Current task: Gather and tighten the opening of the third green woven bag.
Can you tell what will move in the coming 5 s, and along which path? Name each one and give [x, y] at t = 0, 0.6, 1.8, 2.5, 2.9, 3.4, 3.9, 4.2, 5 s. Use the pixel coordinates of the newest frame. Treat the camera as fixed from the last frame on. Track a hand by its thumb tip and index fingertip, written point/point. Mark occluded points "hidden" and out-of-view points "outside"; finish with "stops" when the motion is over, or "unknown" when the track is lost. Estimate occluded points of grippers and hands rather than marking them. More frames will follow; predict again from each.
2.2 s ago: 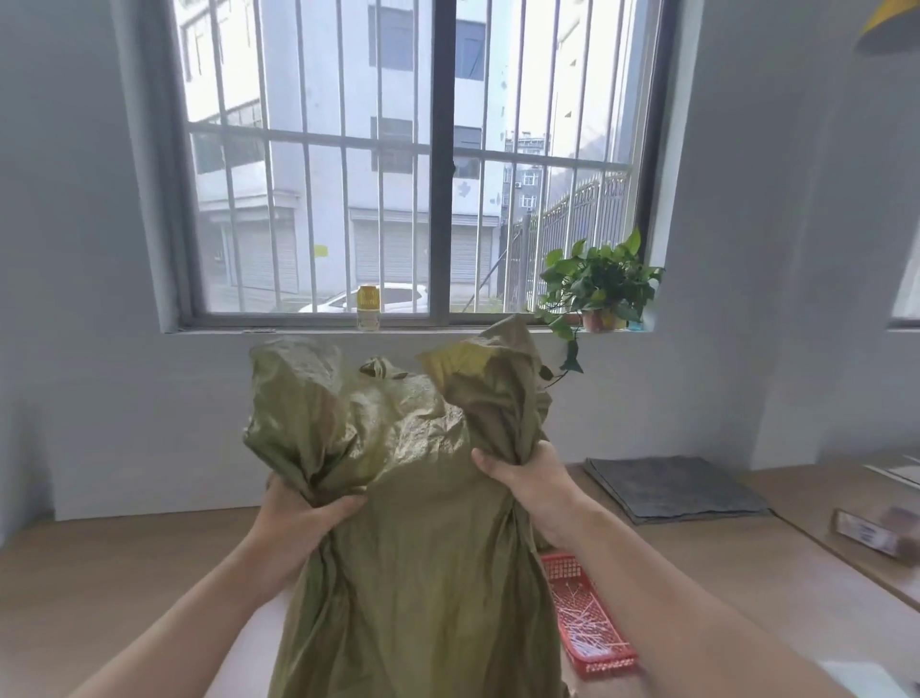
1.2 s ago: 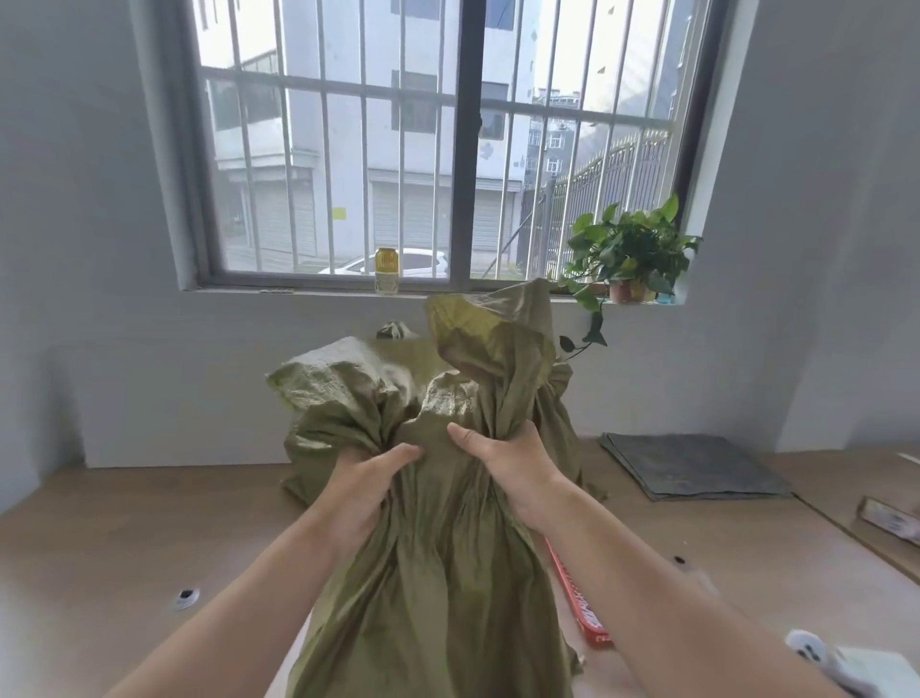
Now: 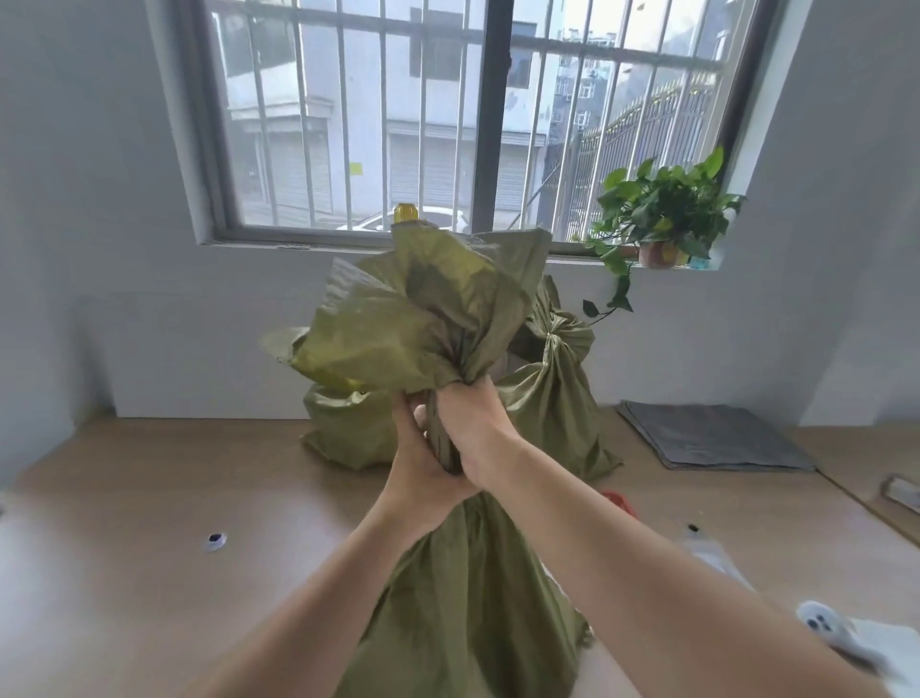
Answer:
green woven bag: [453, 525] [445, 578] [462, 615] [530, 619] [632, 634] [665, 635] [649, 622] [646, 625] [642, 628]
left hand: [492, 475]/[424, 381] [466, 511]/[459, 485] [448, 571]/[458, 585] [551, 551]/[549, 559] [629, 572]/[630, 574] [649, 582]/[654, 578] [635, 575]/[633, 571] [632, 575]/[628, 573] [630, 579]/[628, 580]
right hand: [424, 369]/[416, 367] [413, 378]/[429, 382] [478, 449]/[485, 452] [649, 531]/[621, 536] [731, 575]/[691, 580] [775, 666]/[767, 665] [767, 694]/[759, 673] [770, 690]/[758, 667] [778, 646]/[763, 642]

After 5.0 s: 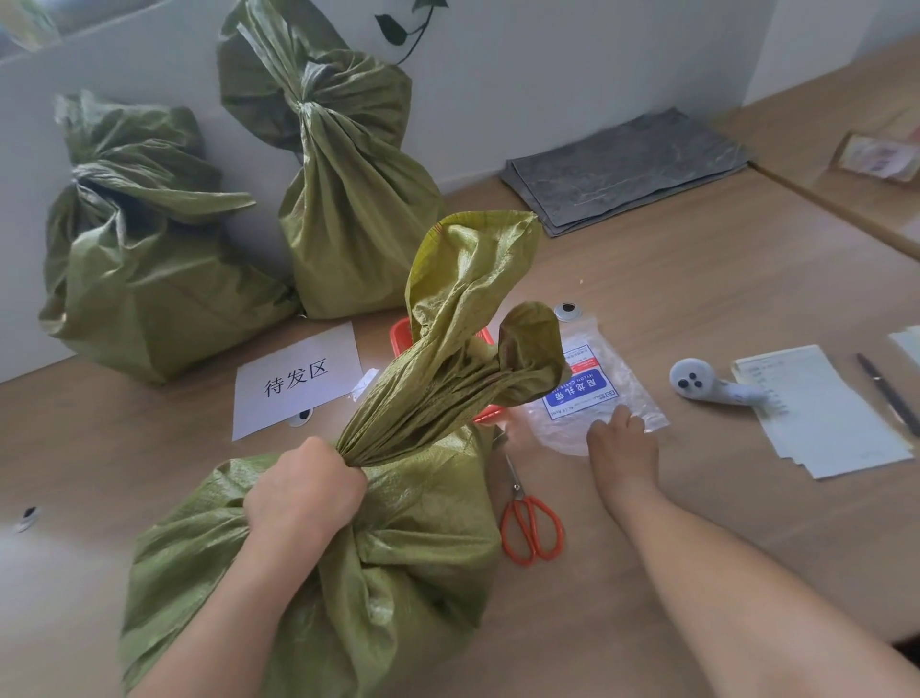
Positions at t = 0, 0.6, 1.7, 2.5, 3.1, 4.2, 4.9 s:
green woven bag: [348, 535] [252, 550] outside outside outside outside outside
white zip tie: hidden [350, 370] outside outside outside outside outside
left hand: [344, 470]/[329, 479] [214, 457]/[233, 482] outside outside outside outside outside
right hand: [615, 439]/[604, 435] [377, 374]/[365, 367] outside outside outside outside outside

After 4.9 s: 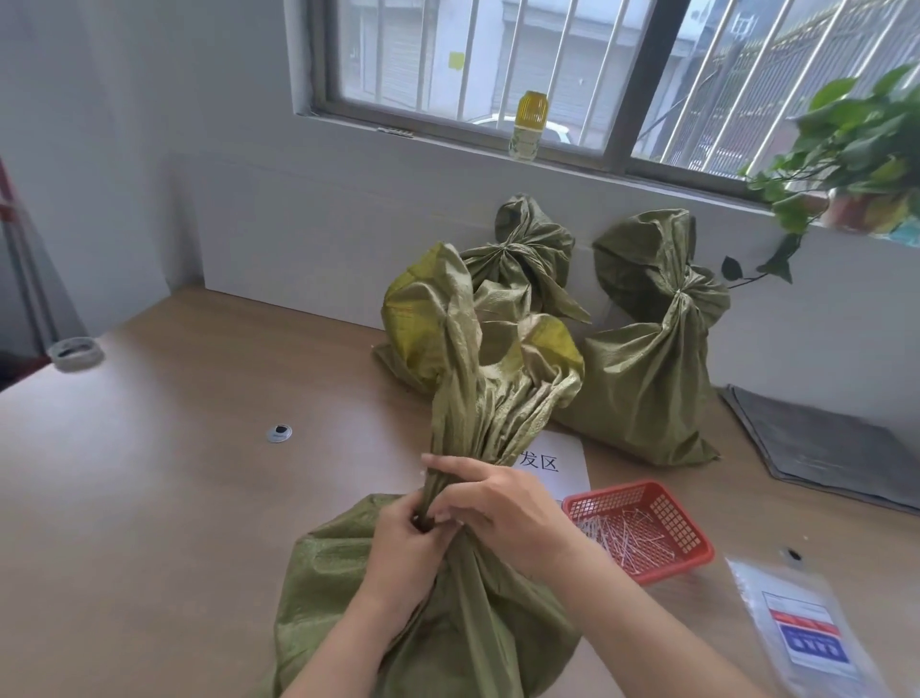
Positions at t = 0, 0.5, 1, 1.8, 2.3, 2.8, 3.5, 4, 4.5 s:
white zip tie: [441, 494] [427, 484] [425, 484] [445, 484] [450, 488] [455, 493] [460, 494] [452, 492] hidden
left hand: [460, 516]/[461, 518] [439, 506]/[465, 491] [428, 491]/[417, 480] [442, 499]/[442, 481] [445, 503]/[451, 484] [448, 507]/[456, 489] [451, 510]/[465, 498] [449, 484]/[453, 502] [450, 501]/[438, 508]
right hand: [448, 501]/[435, 512] [438, 486]/[436, 484] [442, 482]/[442, 480] [447, 489]/[458, 493] [451, 491]/[460, 498] [454, 496]/[463, 504] [462, 493]/[469, 501] [455, 495]/[459, 493] [451, 506]/[453, 500]

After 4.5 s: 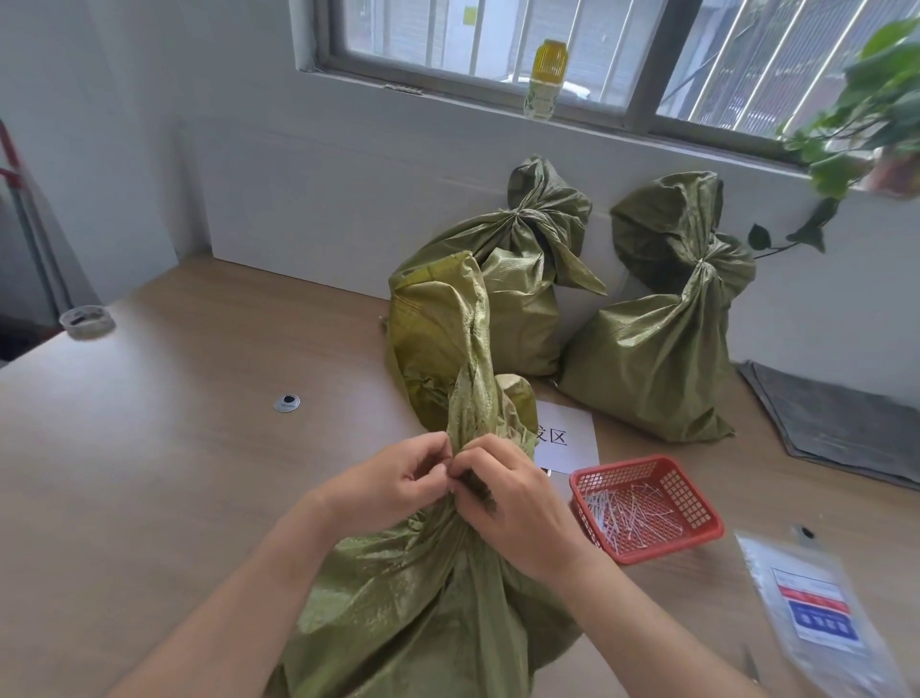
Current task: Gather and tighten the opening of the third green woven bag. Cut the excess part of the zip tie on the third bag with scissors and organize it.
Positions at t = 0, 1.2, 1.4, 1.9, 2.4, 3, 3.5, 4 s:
white zip tie: hidden [453, 459] [457, 465] [472, 471] stops
red-handled scissors: [752, 666] [752, 666] [752, 666] [752, 666] [752, 666] [752, 666] [752, 666] outside
left hand: [452, 471]/[440, 479] [440, 438]/[423, 481] [445, 443]/[431, 488] [441, 412]/[451, 406] [535, 431]/[556, 387] [841, 693]/[810, 603] outside/[840, 669] outside/[801, 686]
right hand: [454, 477]/[455, 471] [473, 468]/[474, 461] [475, 475]/[476, 469] [525, 434]/[506, 413] [617, 467]/[580, 431] outside/[825, 637] outside outside

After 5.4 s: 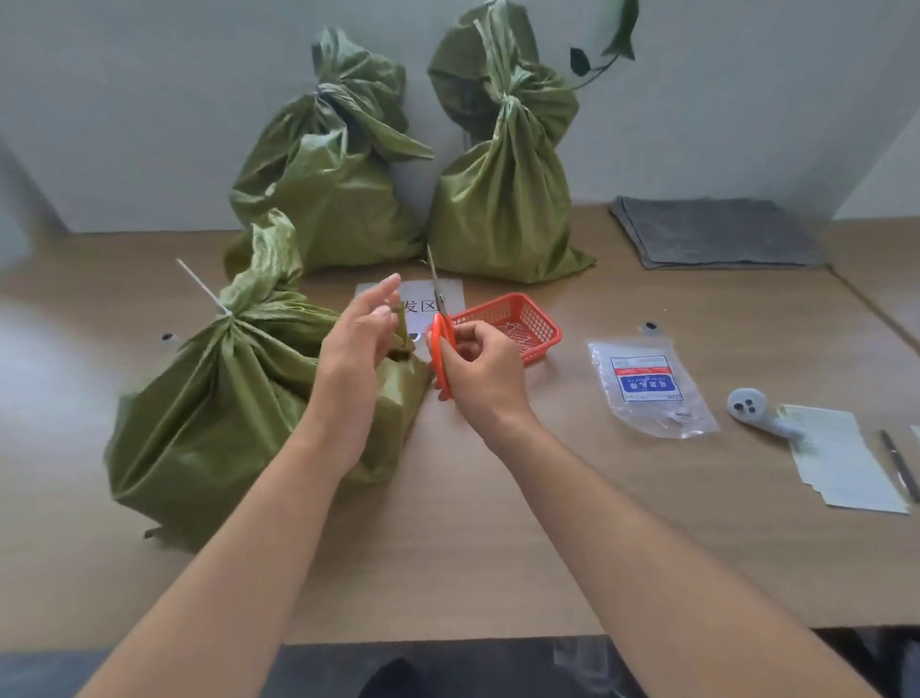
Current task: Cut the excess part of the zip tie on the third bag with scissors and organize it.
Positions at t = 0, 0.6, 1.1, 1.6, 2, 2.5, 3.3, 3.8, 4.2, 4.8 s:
red-handled scissors: [440, 334] [251, 277] [275, 315] [262, 317] [263, 315] [256, 316] [328, 318] [458, 356] [529, 394] [563, 450]
left hand: [382, 316]/[405, 278] [117, 250]/[125, 234] [189, 265]/[185, 261] [192, 264]/[189, 256] [194, 263]/[189, 254] [195, 264]/[188, 256] [248, 269]/[244, 262] [404, 302]/[401, 294] [460, 331]/[456, 329] [482, 343]/[481, 338]
right hand: [428, 324]/[437, 347] [219, 270]/[249, 288] [267, 329]/[282, 322] [258, 330]/[275, 315] [262, 326]/[275, 311] [258, 326]/[271, 316] [322, 330]/[337, 326] [455, 372]/[461, 368] [523, 413]/[526, 406] [560, 473]/[562, 458]

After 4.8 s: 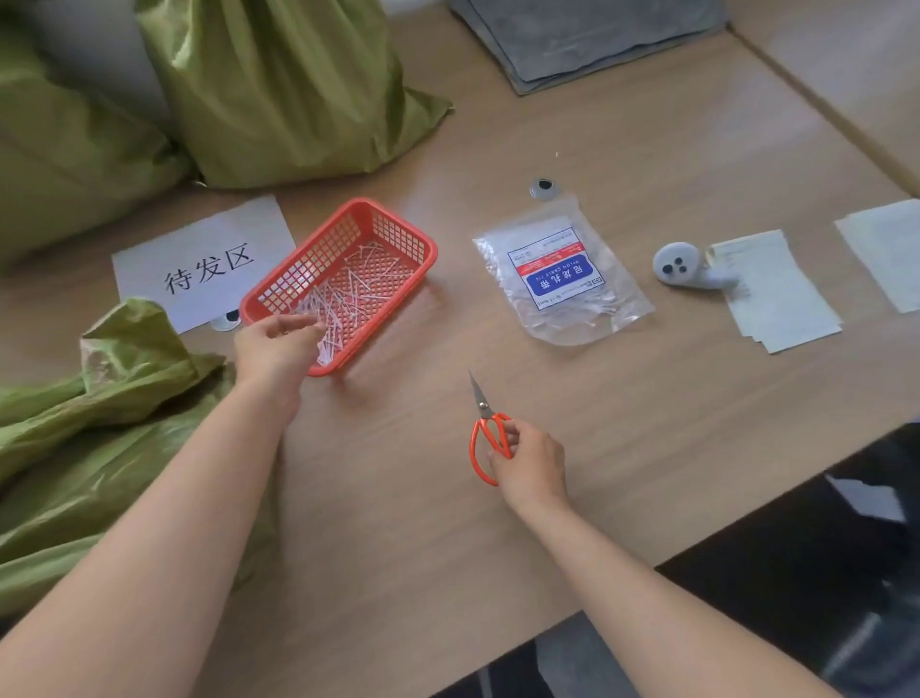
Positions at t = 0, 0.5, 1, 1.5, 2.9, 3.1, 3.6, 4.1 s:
green woven bag: [93, 461] [93, 461] [93, 461] [93, 461] outside outside outside outside
red-handled scissors: [487, 429] [504, 437] [537, 460] hidden hidden hidden hidden hidden
left hand: [324, 328]/[318, 324] [310, 365]/[314, 367] [271, 393]/[281, 394] outside outside outside outside outside
right hand: [492, 455]/[489, 433] [505, 447]/[507, 440] [471, 444]/[486, 435] [100, 397]/[167, 332] outside unknown

